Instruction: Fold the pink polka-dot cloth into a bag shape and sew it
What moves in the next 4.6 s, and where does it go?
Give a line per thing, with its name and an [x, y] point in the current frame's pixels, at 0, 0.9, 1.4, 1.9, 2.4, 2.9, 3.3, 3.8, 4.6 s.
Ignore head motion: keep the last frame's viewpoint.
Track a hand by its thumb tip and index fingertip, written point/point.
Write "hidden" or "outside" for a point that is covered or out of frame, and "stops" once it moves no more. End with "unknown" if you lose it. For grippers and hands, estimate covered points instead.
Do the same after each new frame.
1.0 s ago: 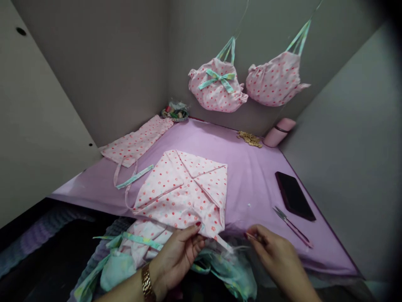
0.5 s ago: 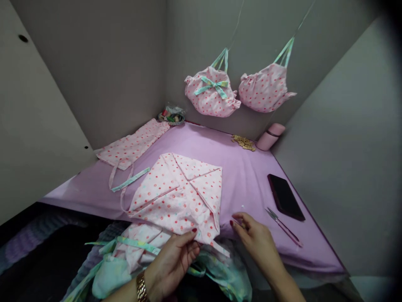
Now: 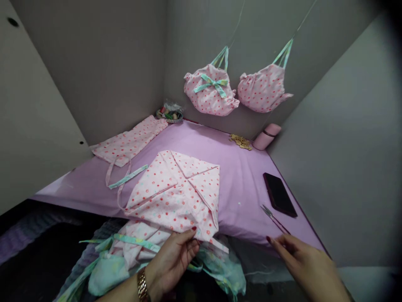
sewing needle with white thread: [267, 238] [241, 206] hidden hidden hidden hidden hidden hidden [207, 236]
right hand: [269, 239]/[271, 245] [244, 205]/[243, 209] unknown

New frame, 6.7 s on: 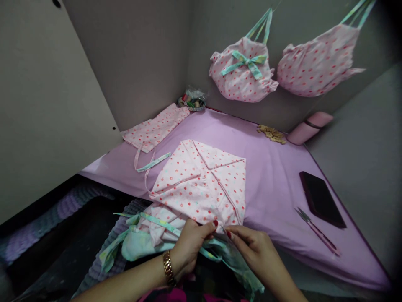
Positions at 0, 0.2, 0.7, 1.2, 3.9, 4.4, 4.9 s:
left hand: [220, 223]/[215, 226] [221, 223]/[215, 228] [221, 224]/[217, 222] [221, 222]/[217, 214] [217, 223]/[216, 217] [218, 219]/[215, 227] [242, 255]/[235, 262]
right hand: [230, 232]/[220, 232] [229, 231]/[219, 230] [226, 230]/[218, 232] [224, 226]/[223, 233] unknown

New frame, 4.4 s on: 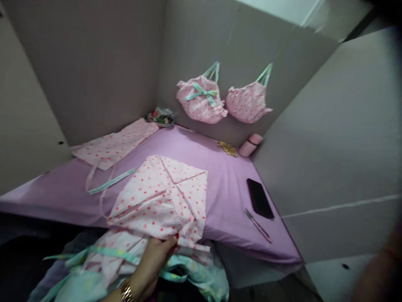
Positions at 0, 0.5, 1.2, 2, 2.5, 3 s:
folded pink polka-dot cloth: [167, 200] [169, 201] [183, 261] stops
sewing needle with white thread: hidden hidden hidden [301, 129] [303, 126] [340, 117]
left hand: [182, 233]/[179, 242] [198, 264]/[194, 273] [349, 145]/[321, 127] [293, 162]/[298, 168] [244, 136]/[258, 135] [203, 169]/[196, 171]

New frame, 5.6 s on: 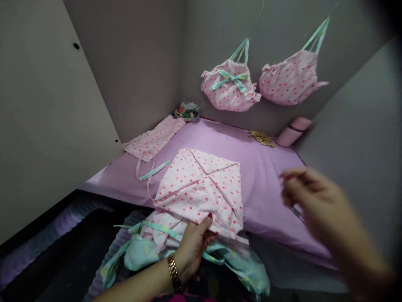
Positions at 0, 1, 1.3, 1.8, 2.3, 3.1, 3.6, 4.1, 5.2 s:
sewing needle with white thread: hidden [223, 230] [223, 230] [221, 227] [220, 226] [222, 228] [221, 227] [218, 225] [215, 223]
left hand: [212, 217]/[210, 218] [216, 219]/[215, 225] [216, 219]/[214, 225] [218, 223]/[217, 222] [217, 222]/[217, 215] [220, 220]/[219, 234] [220, 223]/[219, 229] [219, 221]/[218, 227] [216, 220]/[217, 214]

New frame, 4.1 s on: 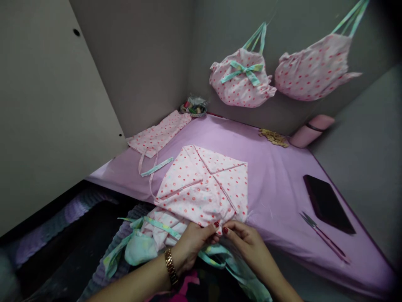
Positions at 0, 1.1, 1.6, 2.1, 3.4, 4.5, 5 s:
left hand: [222, 224]/[221, 230] [219, 222]/[220, 216] [222, 223]/[224, 218] [222, 227]/[224, 230] [219, 223]/[217, 220] unknown
right hand: [224, 228]/[219, 235] [225, 230]/[219, 223] [224, 236]/[211, 228] [228, 250]/[214, 242] unknown

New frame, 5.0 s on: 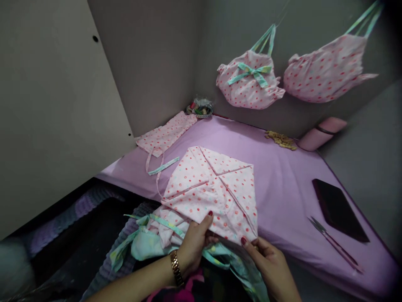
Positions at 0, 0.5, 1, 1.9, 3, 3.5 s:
left hand: [215, 214]/[219, 217] [219, 220]/[216, 217] [222, 221]/[218, 214] stops
right hand: [242, 240]/[246, 252] [254, 241]/[257, 248] [236, 232]/[231, 236] [238, 237]/[232, 241] [238, 242]/[229, 237] [236, 240]/[227, 237]

